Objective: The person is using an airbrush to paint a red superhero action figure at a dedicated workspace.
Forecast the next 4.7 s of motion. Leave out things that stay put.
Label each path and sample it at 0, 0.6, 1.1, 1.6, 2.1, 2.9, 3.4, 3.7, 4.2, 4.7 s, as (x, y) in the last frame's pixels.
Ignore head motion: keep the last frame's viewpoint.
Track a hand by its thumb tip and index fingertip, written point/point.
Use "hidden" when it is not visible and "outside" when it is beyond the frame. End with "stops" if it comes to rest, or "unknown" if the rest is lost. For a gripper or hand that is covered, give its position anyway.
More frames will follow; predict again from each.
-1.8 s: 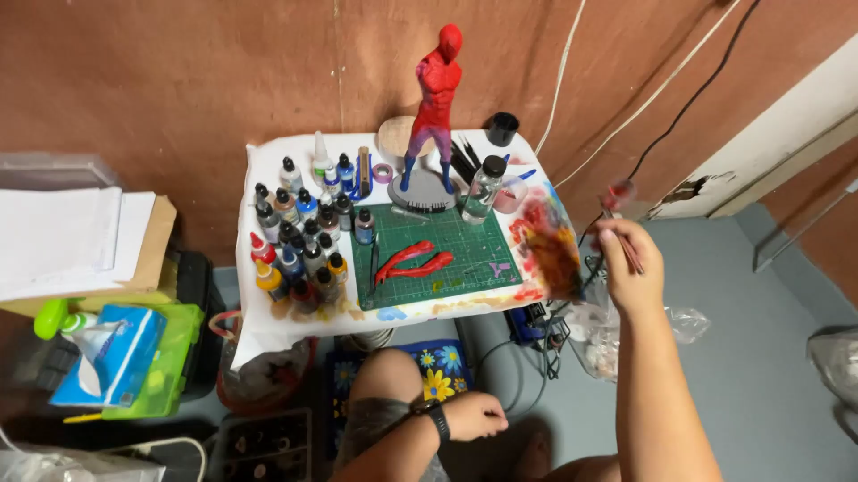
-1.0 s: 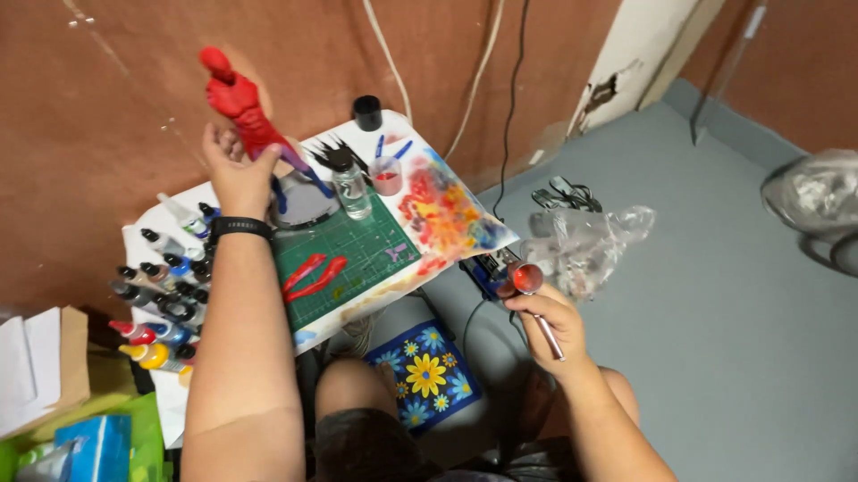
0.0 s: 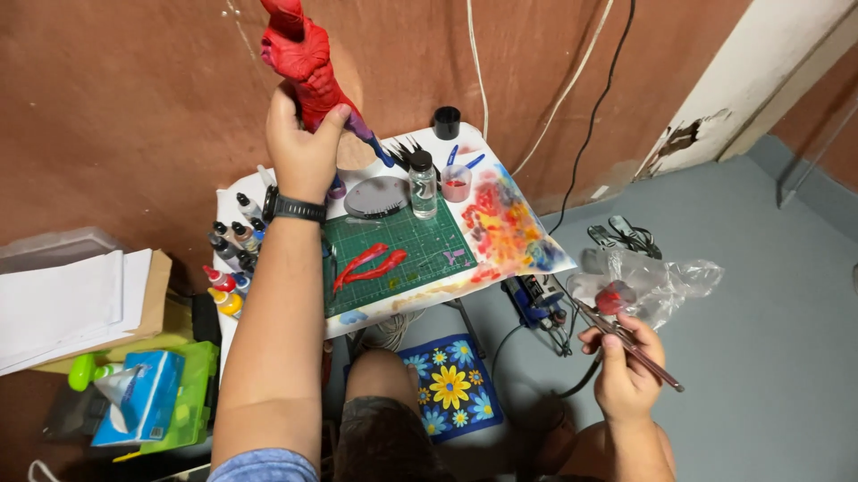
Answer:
red and blue superhero figure: (319, 96) (488, 339) (503, 361) (517, 381) (520, 386) (518, 386) (517, 387) (517, 387) (517, 387) (495, 361)
airbrush with red paint cup: (618, 335) (669, 408) (646, 420) (614, 420) (605, 425) (601, 422) (600, 422) (600, 423) (597, 421) (607, 442)
left hand: (342, 108)/(313, 81) (498, 351)/(491, 316) (510, 380)/(508, 351) (526, 406)/(521, 366) (524, 409)/(520, 372) (525, 412)/(520, 375) (525, 413)/(520, 376) (524, 412)/(520, 375) (525, 411)/(520, 376) (503, 380)/(503, 343)
right hand: (611, 339)/(620, 321) (651, 403)/(675, 384) (627, 410)/(646, 396) (599, 412)/(613, 398) (589, 412)/(602, 400) (586, 411)/(596, 399) (584, 409)/(596, 401) (584, 410)/(596, 400) (583, 410)/(595, 401) (589, 429)/(604, 414)

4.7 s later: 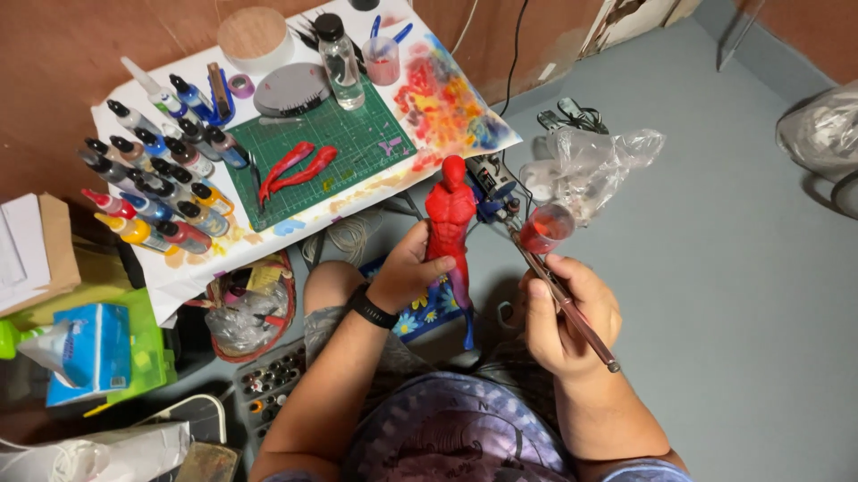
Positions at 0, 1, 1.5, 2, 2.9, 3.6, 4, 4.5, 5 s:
airbrush with red paint cup: (554, 287) (537, 266) (538, 265) (545, 268) (554, 277) (562, 271) (558, 257) (547, 263) (543, 263)
left hand: (456, 260)/(453, 224) (471, 268)/(468, 238) (470, 268)/(467, 240) (470, 267)/(467, 237) (467, 265)/(465, 233) (461, 261)/(450, 232) (463, 259)/(444, 227) (469, 272)/(465, 244) (471, 276)/(468, 247)
right hand: (536, 279)/(549, 261) (523, 258)/(534, 247) (523, 256)/(533, 246) (531, 261)/(544, 239) (541, 268)/(555, 246) (547, 263)/(560, 244) (543, 250)/(554, 233) (531, 253)/(543, 238) (527, 253)/(539, 239)

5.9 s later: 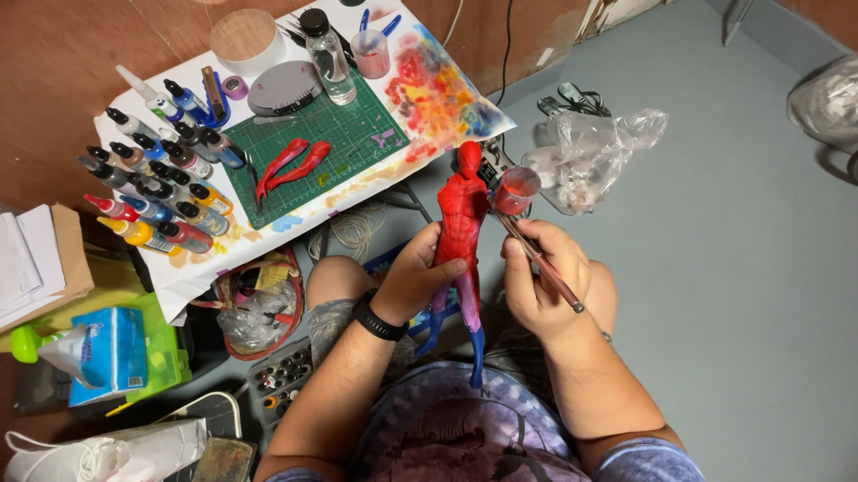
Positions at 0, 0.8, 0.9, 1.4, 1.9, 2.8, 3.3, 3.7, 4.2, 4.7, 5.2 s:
red and blue superhero figure: (459, 242) (458, 242) (458, 242) (458, 243) (453, 241) (435, 235) (437, 238) (450, 226) (448, 210) stops
airbrush with red paint cup: (528, 246) (529, 247) (526, 248) (527, 247) (538, 249) (566, 247) (569, 249) (574, 264) (567, 275) (561, 280) (554, 285)
left hand: (467, 264)/(468, 234) (467, 264)/(469, 235) (467, 265)/(467, 236) (468, 265)/(468, 237) (461, 264)/(463, 230) (447, 249)/(446, 221) (449, 253)/(453, 232) (465, 241)/(460, 207) (463, 225)/(445, 190) (462, 219)/(445, 193) (458, 215)/(439, 190)
right hand: (515, 238)/(525, 226) (514, 237)/(523, 226) (511, 240)/(521, 228) (513, 238)/(523, 228) (523, 241)/(536, 221) (554, 240)/(563, 219) (555, 242)/(566, 222) (562, 261)/(573, 242) (560, 270)/(568, 255) (553, 275)/(562, 260) (541, 283)/(553, 267)

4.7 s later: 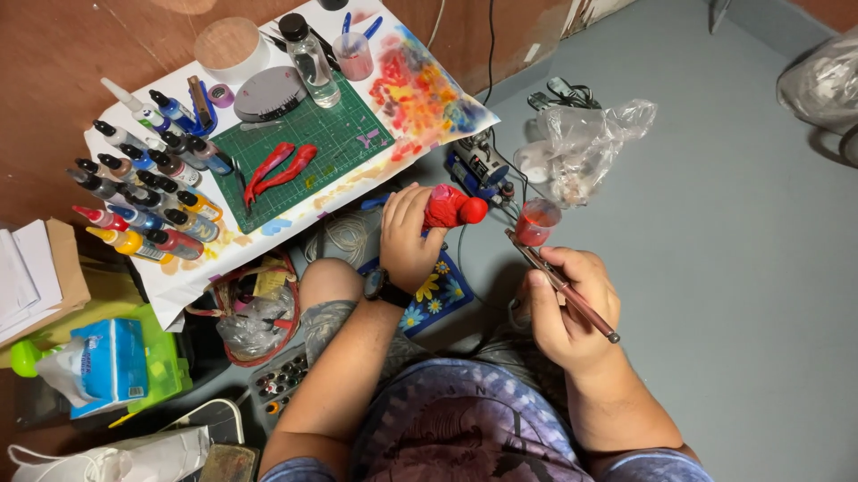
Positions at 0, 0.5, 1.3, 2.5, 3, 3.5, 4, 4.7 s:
red and blue superhero figure: (436, 209) (432, 207) (429, 208) (427, 210) (314, 187) (89, 23) outside outside
airbrush with red paint cup: (548, 273) (542, 278) (537, 279) (540, 272) (514, 279) (469, 287) (477, 282) (481, 268)
left hand: (452, 218)/(434, 192) (448, 214)/(428, 190) (445, 215)/(426, 191) (442, 219)/(422, 193) (349, 190)/(288, 161) (127, 9)/(73, 3) outside outside
right hand: (541, 268)/(549, 253) (529, 276)/(540, 261) (525, 278)/(535, 262) (523, 271)/(532, 252) (503, 283)/(496, 272) (464, 299)/(452, 291) (470, 290)/(459, 283) (470, 274)/(462, 267)

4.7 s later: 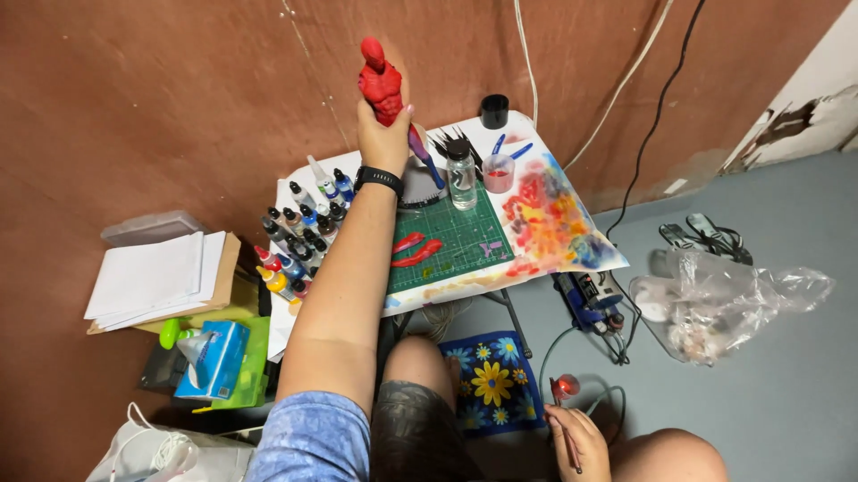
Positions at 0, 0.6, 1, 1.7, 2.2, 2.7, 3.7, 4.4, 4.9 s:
red and blue superhero figure: (387, 107) (390, 105) (389, 102) (393, 105) (385, 109) (383, 111) hidden (396, 133) (396, 133)
airbrush with red paint cup: (564, 418) (559, 415) (558, 417) (557, 416) (558, 418) (557, 417) (562, 405) (528, 395) (518, 389)
right hand: (551, 419)/(544, 408) (549, 417)/(539, 407) (547, 418)/(539, 409) (546, 418)/(538, 406) (547, 420)/(540, 407) (547, 420)/(539, 408) (553, 395)/(537, 389) (513, 400)/(505, 389) (504, 395)/(495, 383)

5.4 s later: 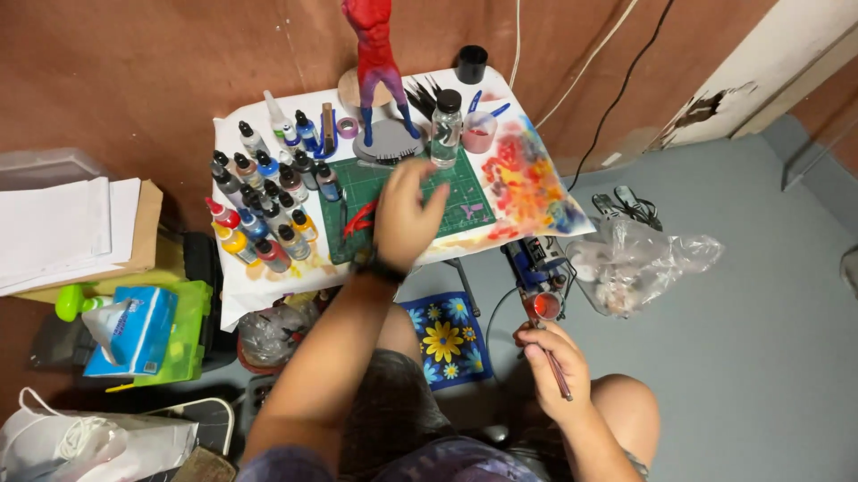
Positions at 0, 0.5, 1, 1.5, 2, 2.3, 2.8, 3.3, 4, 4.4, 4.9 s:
airbrush with red paint cup: (546, 341) (556, 344) (529, 348) (504, 354) (504, 354) (505, 355) (505, 355) (507, 357) (516, 356) stops
black cap of the clear bottle: (448, 100) (446, 102) (448, 112) (449, 112) (445, 114) (451, 108) (450, 109) (453, 100) (472, 204) stops
left hand: (442, 187)/(438, 167) (459, 108)/(451, 94) (455, 114)/(450, 105) (459, 113)/(442, 104) (451, 112)/(443, 93) (455, 112)/(450, 97) (464, 113)/(447, 94) (466, 109)/(452, 91) (482, 212)/(465, 193) (435, 190)/(436, 188) (349, 158)/(354, 164)
right hand: (530, 347)/(519, 338) (543, 351)/(533, 342) (516, 349)/(507, 342) (492, 359)/(489, 351) (489, 359)/(485, 354) (492, 359)/(485, 355) (492, 359)/(484, 355) (492, 361)/(485, 355) (505, 360)/(496, 355) stops

